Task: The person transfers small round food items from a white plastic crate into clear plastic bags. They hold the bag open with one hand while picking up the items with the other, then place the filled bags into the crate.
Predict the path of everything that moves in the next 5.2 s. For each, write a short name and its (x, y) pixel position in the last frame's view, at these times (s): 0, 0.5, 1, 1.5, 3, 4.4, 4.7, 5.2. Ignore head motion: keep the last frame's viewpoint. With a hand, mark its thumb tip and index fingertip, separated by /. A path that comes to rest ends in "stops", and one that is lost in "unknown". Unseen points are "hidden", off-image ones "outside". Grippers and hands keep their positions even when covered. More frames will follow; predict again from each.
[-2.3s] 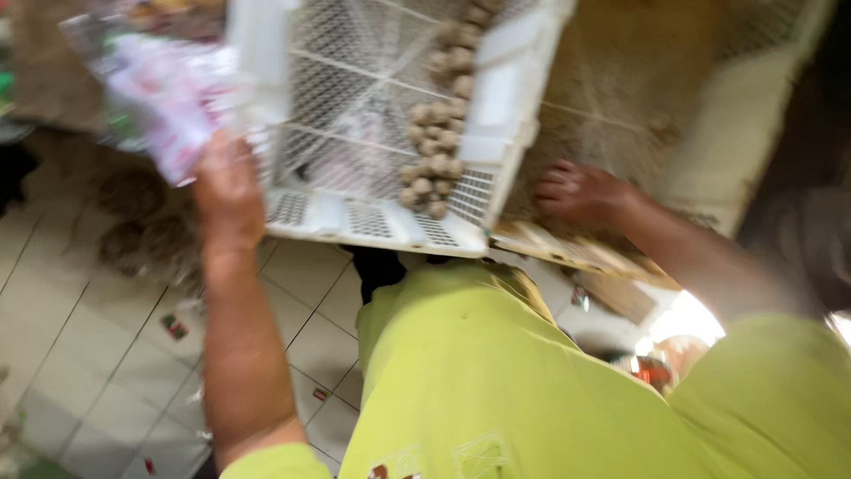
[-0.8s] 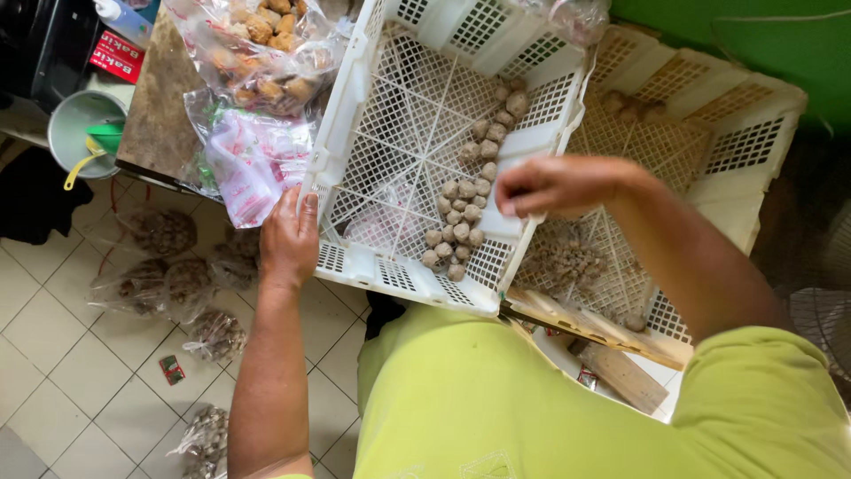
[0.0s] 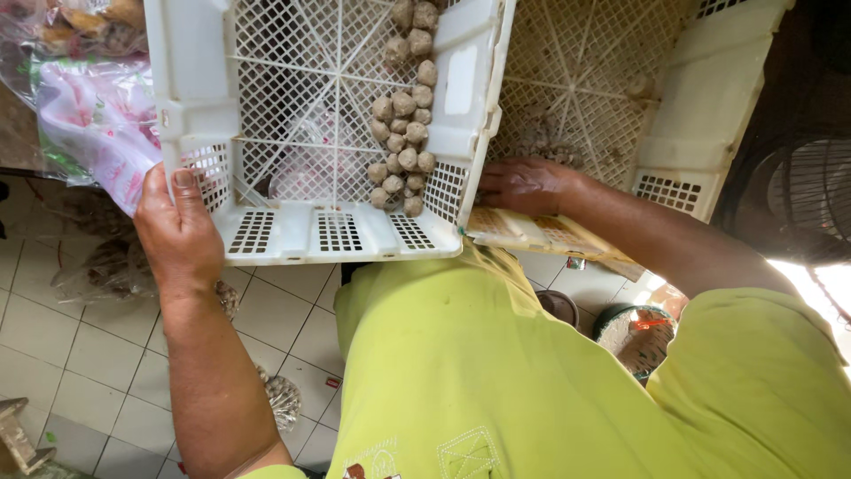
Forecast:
small clear plastic bag: hidden hidden hidden hidden (373, 2) (313, 71) (334, 103) (264, 118)
clump of grey-brown food scraps: (539, 144) (532, 151) (523, 160) stops
left hand: (182, 162)/(186, 163) (183, 163)/(183, 164) (138, 173)/(165, 153) (201, 180)/(160, 144) (360, 77)/outside (365, 177)/(321, 101) (254, 96)/(259, 88) (316, 145)/(322, 145)
right hand: (498, 206)/(475, 198) (491, 151)/(481, 140) (532, 162)/(531, 142) (553, 169)/(556, 167) outside/(502, 36) (383, 105)/(389, 99) (400, 94)/(423, 80) (337, 186)/(331, 181)

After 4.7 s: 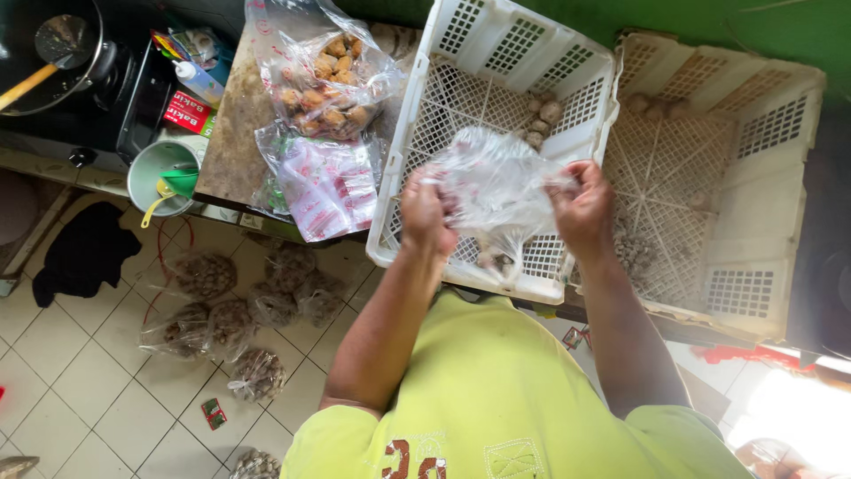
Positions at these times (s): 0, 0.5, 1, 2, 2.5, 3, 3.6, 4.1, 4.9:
small clear plastic bag: (495, 184) (463, 179) (502, 191) (512, 258) (494, 216) (439, 220) (500, 226) (494, 224) (485, 226)
clump of grey-brown food scraps: (632, 253) (632, 253) (632, 253) (632, 253) (632, 253) (632, 253) (618, 250) (637, 240) (489, 216)
left hand: (440, 176)/(446, 171) (499, 196)/(494, 201) (544, 259)/(523, 246) (462, 278)/(469, 269) (478, 183)/(472, 181) (416, 192)/(415, 214) (480, 236)/(477, 226) (475, 241)/(472, 224) (457, 215)/(468, 205)
right hand: (545, 180)/(560, 174) (494, 233)/(493, 227) (477, 198)/(479, 174) (537, 229)/(531, 221) (512, 142)/(511, 136) (489, 252)/(481, 257) (603, 278)/(592, 239) (631, 222)/(623, 221) (502, 211)/(496, 196)

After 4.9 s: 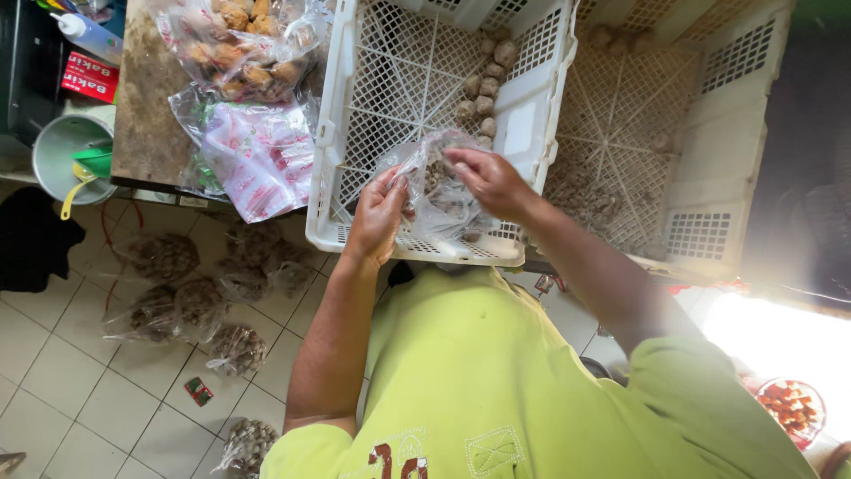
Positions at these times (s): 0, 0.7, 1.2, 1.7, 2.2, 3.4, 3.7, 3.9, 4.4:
clump of grey-brown food scraps: (441, 176) (467, 156) (468, 152) (448, 155) (445, 175) (474, 153) (475, 150) (468, 150) (453, 163)
left hand: (406, 177)/(418, 165) (395, 185)/(405, 171) (396, 185)/(404, 169) (408, 183)/(417, 170) (404, 183)/(415, 167) (386, 185)/(397, 170) (388, 183)/(401, 168) (390, 182)/(404, 167) (391, 180)/(403, 161)
right hand: (456, 168)/(449, 151) (577, 230)/(563, 206) (548, 221)/(544, 195) (583, 163)/(584, 162) (449, 163)/(445, 167) (579, 207)/(574, 179) (579, 198)/(571, 191) (580, 178)/(577, 172) (463, 164)/(463, 170)

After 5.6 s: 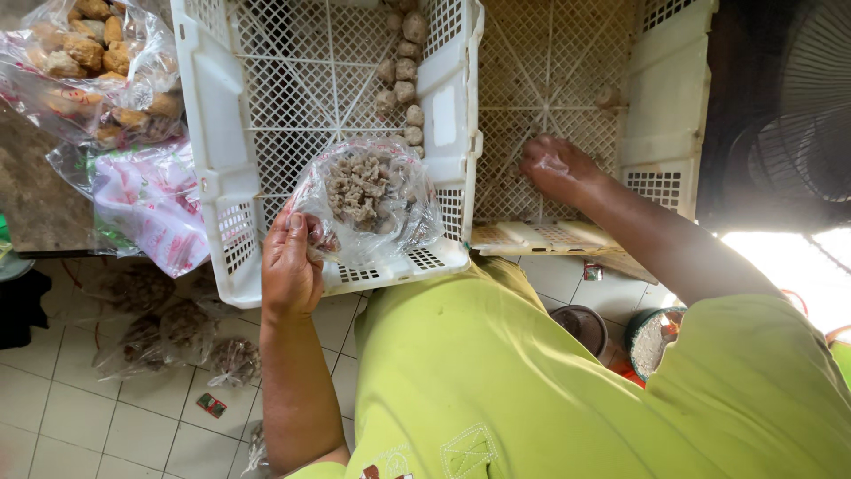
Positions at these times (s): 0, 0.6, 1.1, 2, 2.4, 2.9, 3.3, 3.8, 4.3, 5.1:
small clear plastic bag: (364, 200) (363, 200) (365, 197) (325, 214) (308, 211) (271, 183) (233, 184) (265, 83) (336, 235) (308, 211)
clump of grey-brown food scraps: (359, 186) (358, 188) (358, 187) (323, 200) (317, 203) hidden hidden hidden hidden hidden
left hand: (297, 216)/(308, 190) (293, 212)/(304, 187) (295, 214)/(306, 188) (253, 194)/(268, 200) (188, 155)/(213, 155) (167, 118)/(194, 80) (110, 85)/(126, 61) (104, 124)/(93, 93) (257, 124)/(268, 97) (321, 264)/(316, 220)
right hand: (525, 177)/(528, 174) (541, 120)/(530, 111) (532, 144)/(514, 141) (409, 154)/(399, 110) (397, 220)/(400, 199) (371, 170)/(384, 146) (358, 60)/(377, 59) outside (311, 194)/(304, 171) (356, 253)/(356, 238)

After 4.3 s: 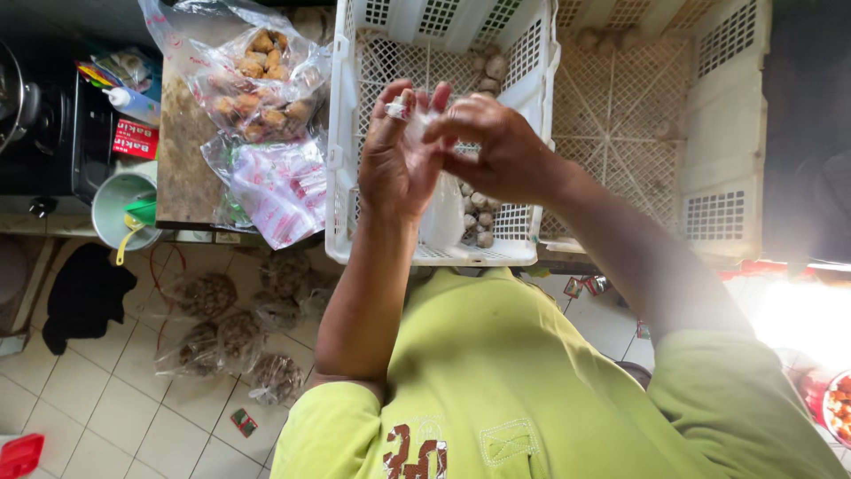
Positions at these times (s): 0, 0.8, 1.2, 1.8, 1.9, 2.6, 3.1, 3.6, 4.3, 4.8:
small clear plastic bag: (440, 200) (413, 187) (433, 204) (451, 203) (446, 191) outside outside hidden hidden hidden
left hand: (396, 107)/(404, 92) (419, 230)/(423, 189) (384, 206)/(383, 198) (453, 190)/(455, 142) (443, 150)/(456, 126) outside outside outside (281, 138)/(222, 79) (181, 8)/(181, 11)
right hand: (431, 157)/(429, 140) (446, 229)/(445, 220) (488, 164)/(486, 164) (464, 191)/(451, 169) (524, 180)/(528, 147) (636, 201)/(636, 185) (630, 205)/(636, 194) (646, 209)/(649, 195) (543, 206)/(550, 177) (553, 201)/(563, 190)

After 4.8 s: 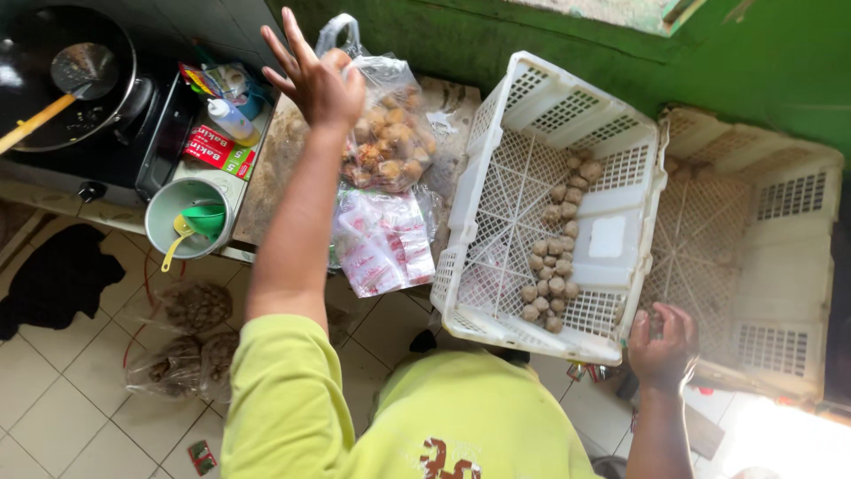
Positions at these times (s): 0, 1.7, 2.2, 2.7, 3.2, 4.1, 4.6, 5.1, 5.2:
clear bag of fried golden food: (386, 136) hidden (650, 308) (643, 251) (658, 269) (669, 282) (675, 276) (692, 290) (691, 292)
right hand: (644, 315)/(655, 307) (630, 324)/(687, 275) (781, 377)/(777, 327) outside (763, 250)/(749, 232) (728, 315)/(788, 287) (795, 307)/(792, 280) (829, 320)/(838, 284) (832, 312)/(836, 276)

